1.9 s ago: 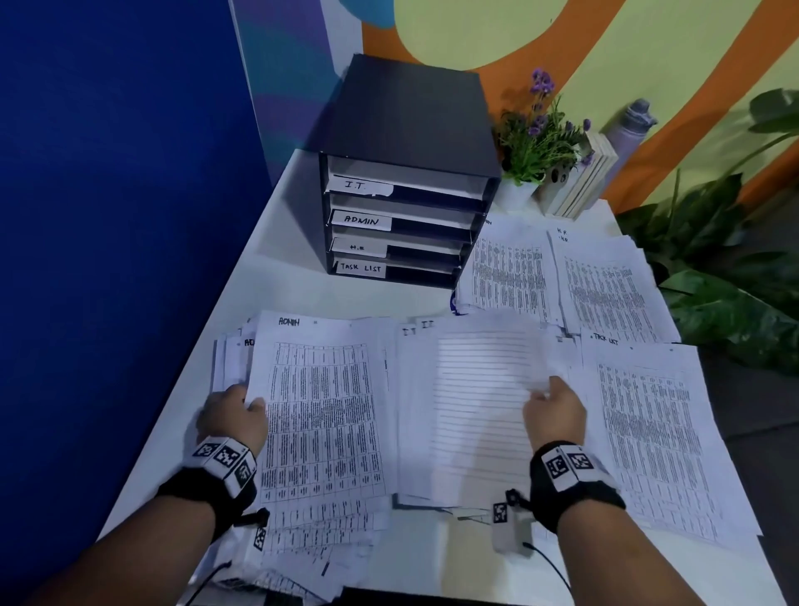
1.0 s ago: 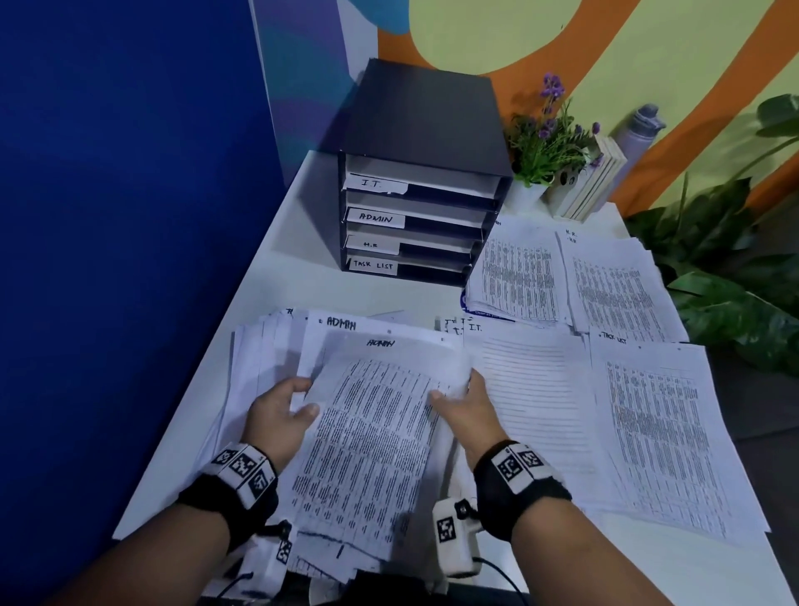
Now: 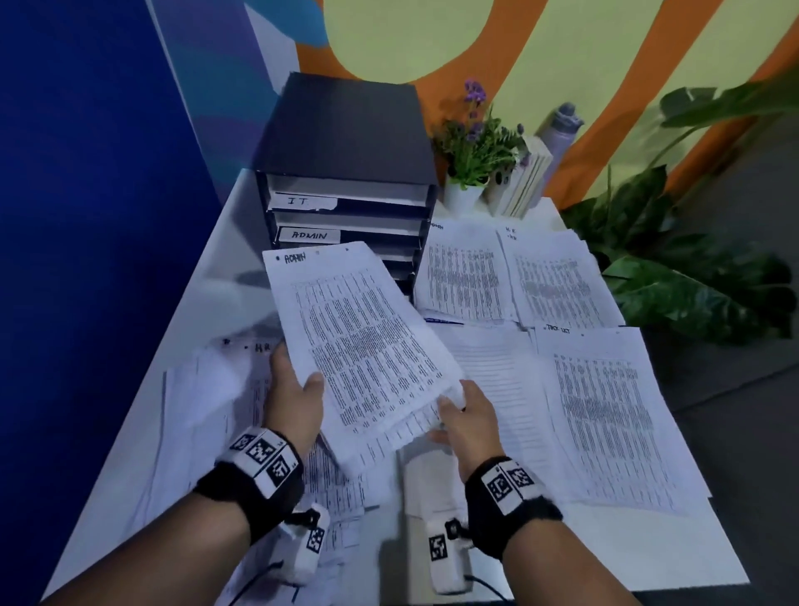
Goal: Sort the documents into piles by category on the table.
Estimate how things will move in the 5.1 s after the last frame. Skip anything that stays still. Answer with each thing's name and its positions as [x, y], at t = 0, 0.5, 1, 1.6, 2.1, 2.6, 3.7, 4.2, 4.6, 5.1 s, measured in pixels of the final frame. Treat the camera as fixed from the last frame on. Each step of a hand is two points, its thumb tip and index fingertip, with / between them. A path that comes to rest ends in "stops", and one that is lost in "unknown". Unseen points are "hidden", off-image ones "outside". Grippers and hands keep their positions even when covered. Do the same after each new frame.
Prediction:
bunch of ADMIN sheets: [362, 350] [484, 336] [486, 304] [493, 268] [466, 271] stops
bunch of H.R. sheets: [243, 406] [243, 406] [243, 406] [243, 406] [243, 406] [300, 427] [329, 437] [372, 442] [351, 450] [349, 439]
left hand: [313, 372]/[297, 335] [315, 425]/[285, 381] [310, 430]/[286, 384] [308, 431]/[287, 384] [308, 426]/[282, 383] [226, 463]/[191, 444] [237, 443]/[236, 444] [241, 444]/[241, 420] [272, 436]/[264, 449] [259, 413]/[266, 415]
right hand: [444, 399]/[441, 384] [557, 370]/[544, 379] [554, 306]/[530, 320] [530, 309]/[547, 307] [496, 301]/[515, 285] [346, 419]/[357, 413] [395, 435]/[393, 427] [438, 408]/[443, 431] [416, 423]/[417, 426] [412, 416]/[414, 419]

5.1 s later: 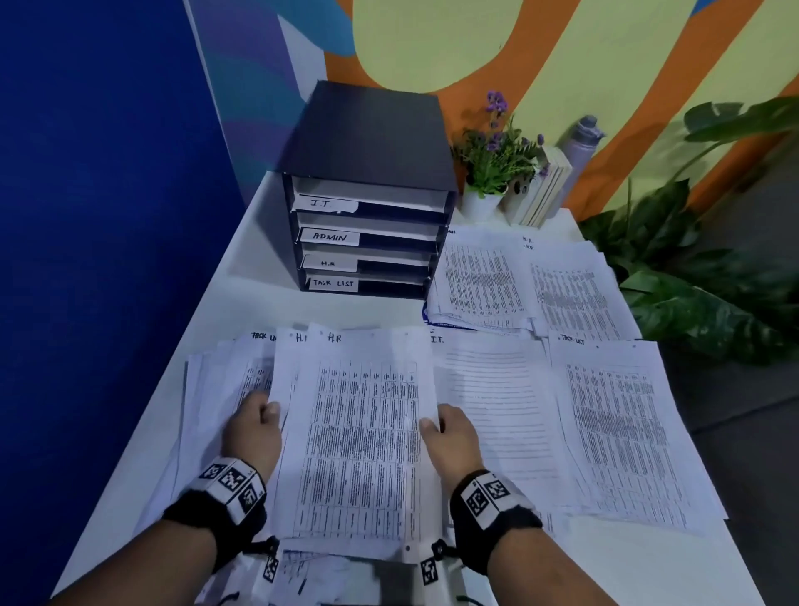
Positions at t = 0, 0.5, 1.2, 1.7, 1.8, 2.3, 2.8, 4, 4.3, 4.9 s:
bunch of H.R. sheets: [360, 437] [379, 352] [579, 285] [580, 293] stops
bunch of TASK LIST sheets: [252, 381] [252, 381] [252, 381] [252, 381] [252, 381] [342, 435] [333, 444] [337, 455] [341, 477] [331, 492]
left hand: [274, 406]/[280, 409] [332, 349]/[314, 318] [373, 381]/[338, 346] [343, 412]/[286, 366] [337, 416]/[283, 368] [300, 435]/[253, 399] [273, 430]/[266, 419] [257, 437]/[274, 427] [261, 450]/[232, 412] [263, 421]/[249, 423]
right hand: [423, 417]/[424, 421] [452, 356]/[473, 332] [605, 352]/[612, 345] [631, 334]/[662, 328] [615, 339]/[638, 325] [406, 409]/[398, 385] [393, 402]/[404, 384] [400, 427]/[400, 418] [409, 444]/[425, 407] [391, 459]/[415, 429]

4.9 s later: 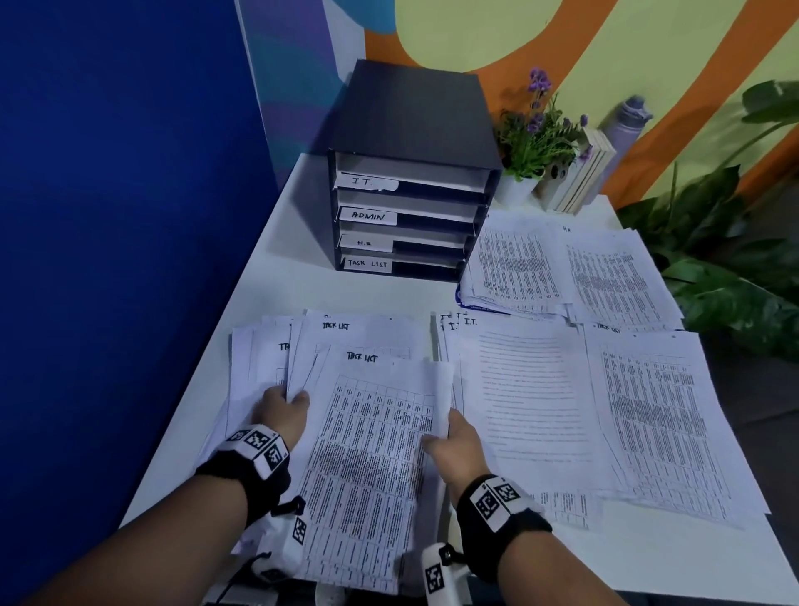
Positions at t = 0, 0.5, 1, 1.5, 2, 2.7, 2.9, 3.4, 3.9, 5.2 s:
bunch of TASK LIST sheets: [368, 462] [397, 427] [424, 407] [449, 312] [511, 323] [668, 419] stops
bunch of TASK LIST sheets: hidden hidden hidden [325, 420] [325, 420] [325, 420] [325, 420] [325, 420] [338, 417] [409, 385]
left hand: [303, 391]/[288, 394] [304, 384]/[303, 368] [323, 350]/[326, 358] [382, 294]/[376, 286] [461, 317]/[460, 294] [532, 462]/[548, 423] [523, 472]/[541, 431] [404, 401]/[390, 362] [291, 428]/[263, 398] [337, 396]/[347, 385]
right hand: [425, 434]/[448, 408] [463, 399]/[461, 387] [496, 391]/[492, 370] [513, 331]/[542, 308] [583, 340]/[609, 311] [633, 427]/[625, 392] [628, 433]/[616, 402] [521, 394]/[510, 381] [390, 419]/[408, 390] [462, 391]/[465, 388]

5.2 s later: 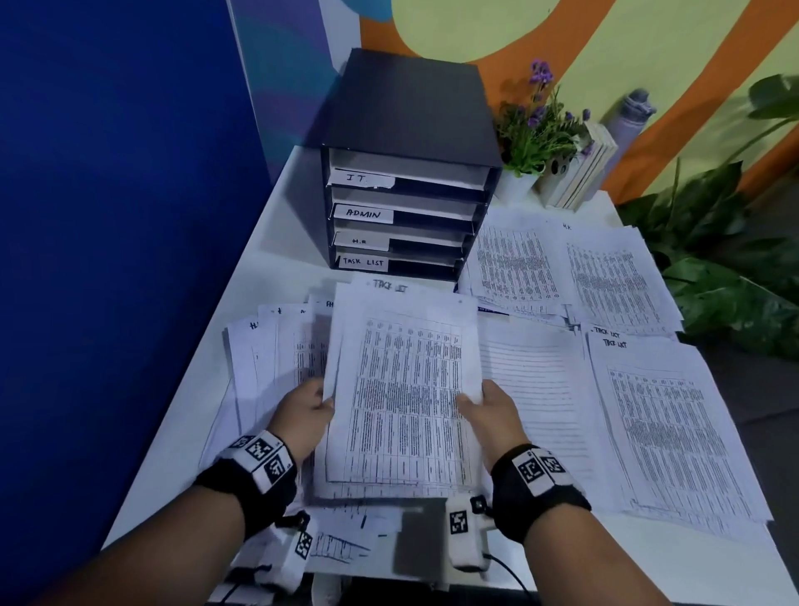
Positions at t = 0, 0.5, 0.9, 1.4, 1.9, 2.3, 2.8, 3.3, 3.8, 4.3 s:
bunch of TASK LIST sheets: [406, 390] [441, 403] [437, 396] [461, 362] [568, 378] [664, 409] [682, 415] stops
I.T. table sheet: hidden [326, 403] [324, 395] [336, 353] [476, 363] [552, 357] [493, 425] [539, 408] [523, 476] [523, 476]
I.T. table sheet: hidden hidden hidden hidden hidden hidden [462, 309] [410, 320] [483, 351] [499, 361]
bunch of ADMIN sheets: hidden [345, 307] [339, 296] [368, 232] [503, 232] [529, 231] [467, 249] [390, 196] [457, 227] [464, 242]
left hand: [332, 401]/[342, 390] [308, 432]/[259, 390] [286, 397]/[279, 361] [297, 353]/[324, 314] [448, 331]/[431, 315] [508, 332]/[481, 321] [430, 357]/[443, 344] [364, 322]/[352, 298] [446, 350]/[401, 288] [440, 332]/[436, 332]
right hand: [460, 395]/[463, 392] [506, 416]/[504, 417] [496, 407]/[496, 400] [511, 388]/[509, 373] [643, 393]/[630, 384] [716, 404]/[725, 382] [555, 397]/[564, 403] [608, 381]/[601, 364] [532, 334]/[531, 318] [555, 324]/[556, 315]

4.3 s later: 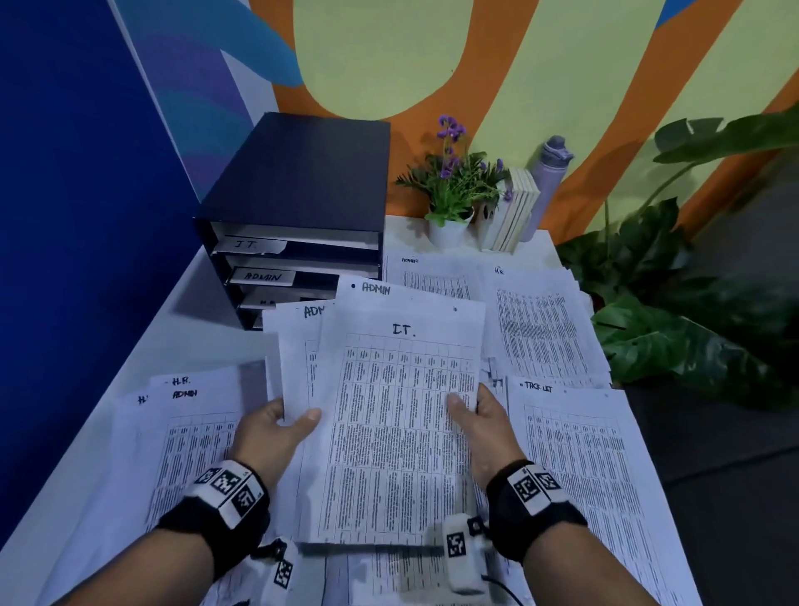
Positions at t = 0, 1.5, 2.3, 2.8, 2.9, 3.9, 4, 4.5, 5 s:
I.T. table sheet: [397, 431] [425, 482] stops
bunch of ADMIN sheets: [362, 304] [375, 387] [477, 347] [452, 309] [427, 311] stops
ADMIN table sheet: [200, 462] [200, 462] [200, 462] [200, 462] [200, 462] [219, 492] [224, 492] [242, 476] [380, 385]
pair of H.R. sheets: [200, 379] [200, 379] [200, 379] [200, 379] [200, 379] [211, 381] [214, 382] [228, 360] [266, 429]
left hand: [317, 409]/[314, 408] [297, 390]/[305, 373] [290, 427]/[257, 382] [276, 465]/[245, 416] [272, 464]/[241, 418] [179, 540]/[128, 495] [174, 529]/[151, 506] [174, 497]/[170, 472] [202, 451]/[200, 439]
right hand: [447, 392]/[458, 378] [431, 400]/[420, 395] [518, 392]/[517, 395] [490, 336]/[499, 326] [488, 341]/[503, 320] [278, 508]/[290, 482] [265, 506]/[286, 481] [306, 474]/[308, 493] [427, 453]/[423, 438]

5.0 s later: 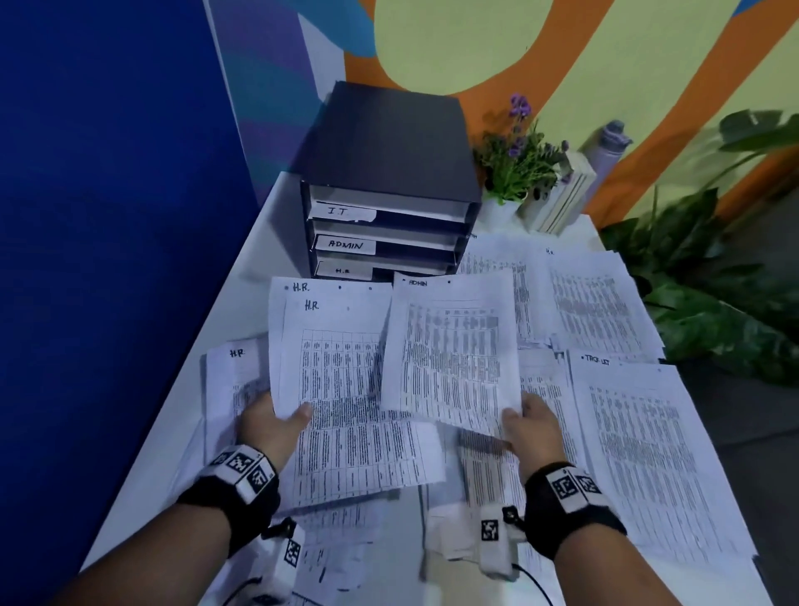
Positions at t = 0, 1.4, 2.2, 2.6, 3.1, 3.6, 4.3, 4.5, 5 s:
ADMIN table sheet: [456, 352] [498, 285] stops
pair of H.R. sheets: [347, 390] [475, 350] [596, 305] stops
bunch of H.R. sheets: [243, 394] [243, 394] [243, 394] [243, 394] [326, 428] [349, 437] [387, 422] [391, 419] [361, 396]
left hand: [306, 404]/[301, 395] [461, 347]/[457, 347] [346, 406]/[305, 380] [250, 452]/[192, 446] [288, 453]/[245, 414] [270, 439]/[261, 419] [254, 445]/[221, 397] [296, 450]/[252, 413] [312, 400]/[301, 370]
right hand: [511, 414]/[505, 400] [557, 372]/[549, 350] [594, 334]/[586, 316] [423, 419]/[410, 407] [378, 422]/[394, 387] [420, 433]/[420, 427] [443, 430]/[444, 427] [442, 437]/[441, 427] [428, 423]/[432, 409]

